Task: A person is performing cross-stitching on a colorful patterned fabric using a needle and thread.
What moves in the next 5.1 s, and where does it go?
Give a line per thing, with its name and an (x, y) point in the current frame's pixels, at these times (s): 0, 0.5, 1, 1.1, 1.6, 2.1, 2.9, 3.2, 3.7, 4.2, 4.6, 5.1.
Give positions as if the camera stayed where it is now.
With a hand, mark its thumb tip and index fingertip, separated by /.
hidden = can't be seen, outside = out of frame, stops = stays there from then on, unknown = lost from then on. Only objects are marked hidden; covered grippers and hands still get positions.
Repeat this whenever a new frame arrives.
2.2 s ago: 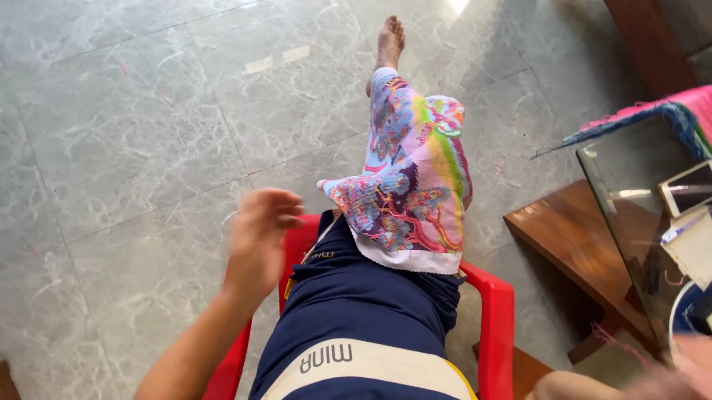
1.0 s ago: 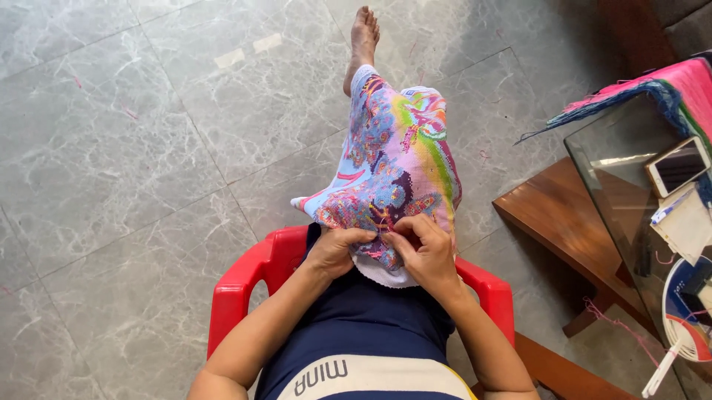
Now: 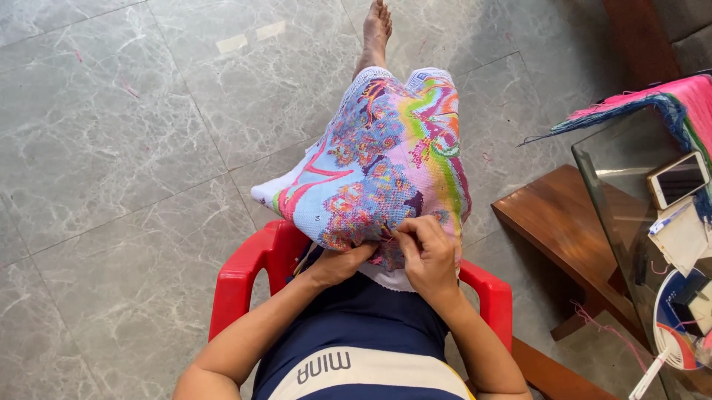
colorful cross-stitch fabric: (382, 172) (385, 174) (400, 172) (401, 173) (401, 170) (400, 168) (401, 169) (401, 169) (402, 167) (404, 175) (400, 179) (395, 176)
needle with pink thread: (390, 231) (393, 230) (419, 207) (421, 207) (423, 208) (391, 221) (392, 223) (392, 222) (389, 220) (389, 239) stops
left hand: (377, 247)/(383, 234) (378, 242)/(383, 227) (386, 228)/(385, 205) (384, 225)/(383, 205) (387, 217)/(383, 198) (385, 219)/(380, 201) (387, 219)/(384, 203) (388, 220)/(384, 204) (387, 219)/(386, 203) (387, 239)/(388, 217) stops
right hand: (397, 229)/(396, 229) (400, 227)/(400, 222) (431, 185)/(429, 188) (439, 179)/(435, 182) (439, 199)/(435, 200) (400, 224)/(394, 221) (403, 224)/(396, 223) (400, 226)/(394, 223) (398, 221)/(393, 223) (396, 237)/(394, 239) stops

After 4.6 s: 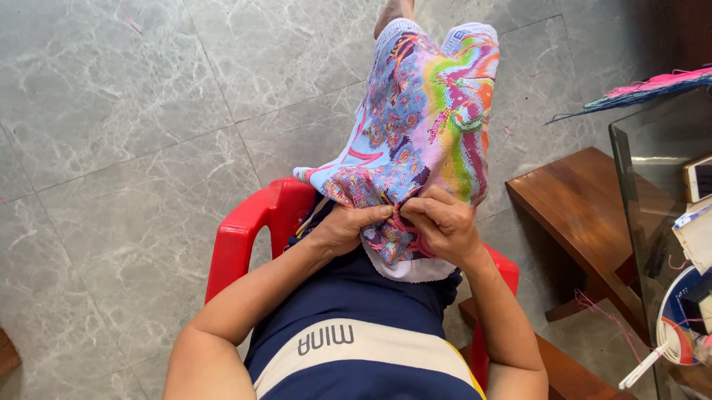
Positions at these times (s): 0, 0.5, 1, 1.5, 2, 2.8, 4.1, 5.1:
needle with pink thread: (398, 211) (396, 211) (396, 213) (396, 221) (419, 276) (400, 205) (399, 200) (408, 203)
right hand: (404, 208)/(402, 211) (401, 209)/(401, 211) (399, 213)/(399, 211) (399, 229)/(391, 224) (441, 301)/(432, 296) (407, 207)/(403, 206) (404, 200)/(403, 201) (421, 205)/(411, 204)

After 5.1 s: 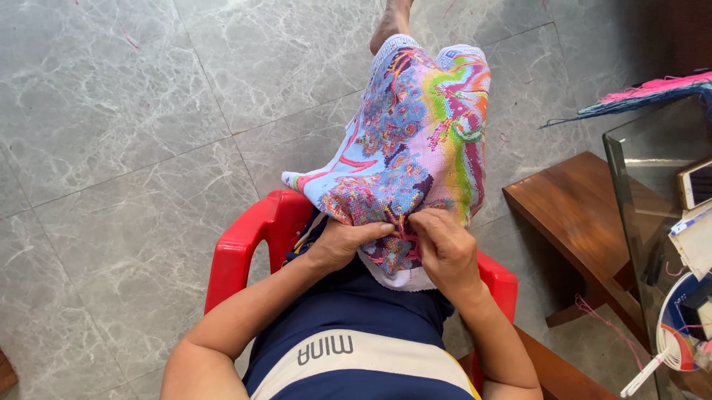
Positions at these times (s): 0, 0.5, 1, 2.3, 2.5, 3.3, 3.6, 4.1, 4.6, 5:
needle with pink thread: (406, 220) (396, 226) (433, 265) (397, 220) (397, 220) (400, 218) (398, 218) (406, 222) (394, 241) (406, 266)
left hand: (394, 224)/(393, 201) (391, 221)/(394, 203) (383, 214)/(384, 193) (390, 217)/(389, 197) (391, 217)/(390, 197) (394, 215)/(391, 195) (400, 213)/(398, 193) (394, 227)/(395, 203) (383, 213)/(388, 198) (382, 215)/(382, 190)
right hand: (418, 222)/(409, 220) (391, 242)/(390, 235) (457, 301)/(449, 311) (409, 226)/(402, 223) (410, 226)/(402, 223) (409, 221)/(403, 223) (407, 220)/(402, 222) (411, 228)/(407, 224) (387, 270)/(381, 263) (413, 293)/(407, 293)

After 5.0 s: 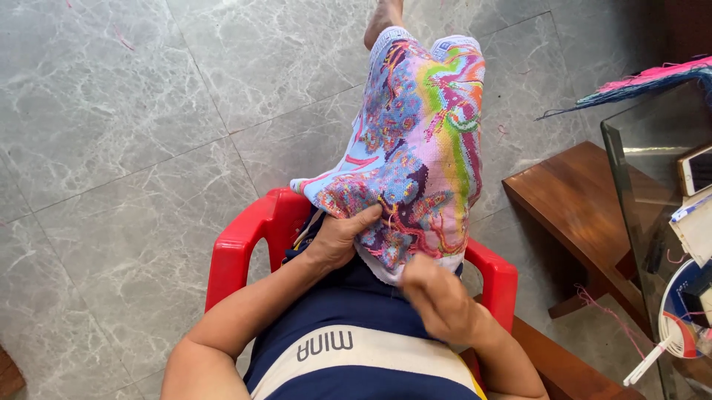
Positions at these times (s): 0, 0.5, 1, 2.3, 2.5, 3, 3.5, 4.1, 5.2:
needle with pink thread: (405, 260) (399, 214) (400, 214) (402, 212) (402, 212) (402, 213) (405, 214) (405, 215) (422, 224)
left hand: (380, 209)/(379, 184) (386, 211)/(384, 188) (387, 211)/(384, 190) (398, 214)/(394, 196) (395, 211)/(390, 192) (397, 211)/(394, 190) (398, 214)/(398, 194) (400, 228)/(403, 209) (395, 217)/(389, 194)
right hand: (412, 286)/(406, 286) (411, 221)/(404, 216) (411, 220)/(404, 215) (413, 214)/(407, 213) (413, 213)/(407, 213) (411, 213)/(407, 214) (413, 215)/(410, 212) (416, 227)/(405, 216) (447, 241)/(440, 242)

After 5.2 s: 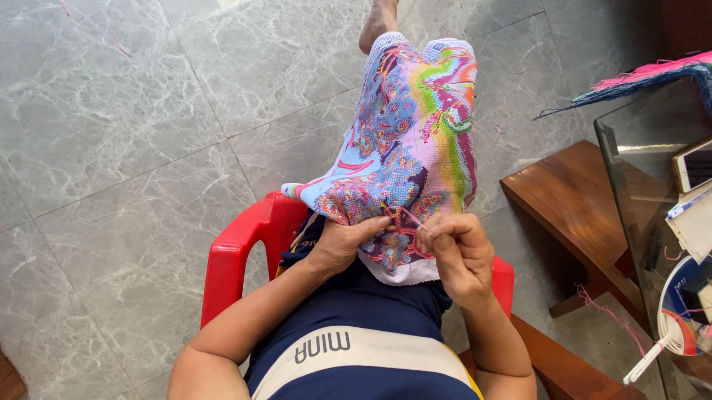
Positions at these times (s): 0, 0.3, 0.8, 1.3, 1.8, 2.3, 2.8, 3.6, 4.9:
needle with pink thread: (416, 223) (428, 227) (406, 218) (398, 218) (399, 217) (400, 217) (399, 218) (396, 214) (403, 232)
left hand: (390, 217)/(384, 194) (387, 213)/(381, 191) (394, 217)/(389, 195) (392, 216)/(387, 196) (394, 218)/(389, 196) (393, 217)/(391, 195) (391, 225)/(392, 207) (390, 212)/(388, 194) (392, 226)/(394, 215)
right hand: (441, 240)/(434, 242) (465, 237)/(457, 239) (419, 222)/(411, 216) (410, 225)/(402, 219) (411, 223)/(403, 220) (413, 223)/(405, 221) (411, 224)/(403, 220) (403, 215)/(400, 217) (396, 255)/(390, 247)

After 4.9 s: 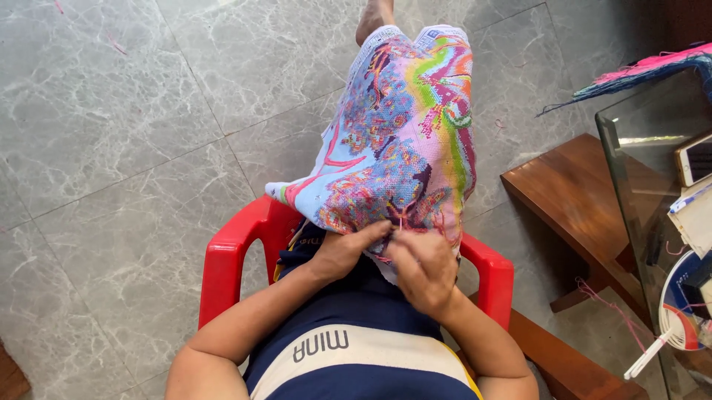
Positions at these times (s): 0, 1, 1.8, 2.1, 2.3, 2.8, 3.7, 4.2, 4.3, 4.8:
needle with pink thread: (399, 229) (399, 216) (401, 215) (402, 216) (400, 213) (400, 212) (401, 213) (395, 264) (416, 246) (399, 216)
left hand: (389, 223)/(391, 212) (387, 218)/(382, 191) (389, 225)/(388, 203) (393, 222)/(390, 198) (394, 215)/(389, 195) (395, 207)/(389, 186) (398, 231)/(397, 210) (385, 216)/(383, 187) (385, 214)/(381, 189) (393, 218)/(388, 193)
right hand: (393, 253)/(387, 244) (410, 224)/(404, 217) (411, 219)/(406, 217) (409, 214)/(405, 215) (408, 213)/(406, 213) (408, 211)/(404, 212) (409, 222)/(402, 214) (397, 309)/(389, 315) (424, 278)/(418, 277) (416, 225)/(405, 218)

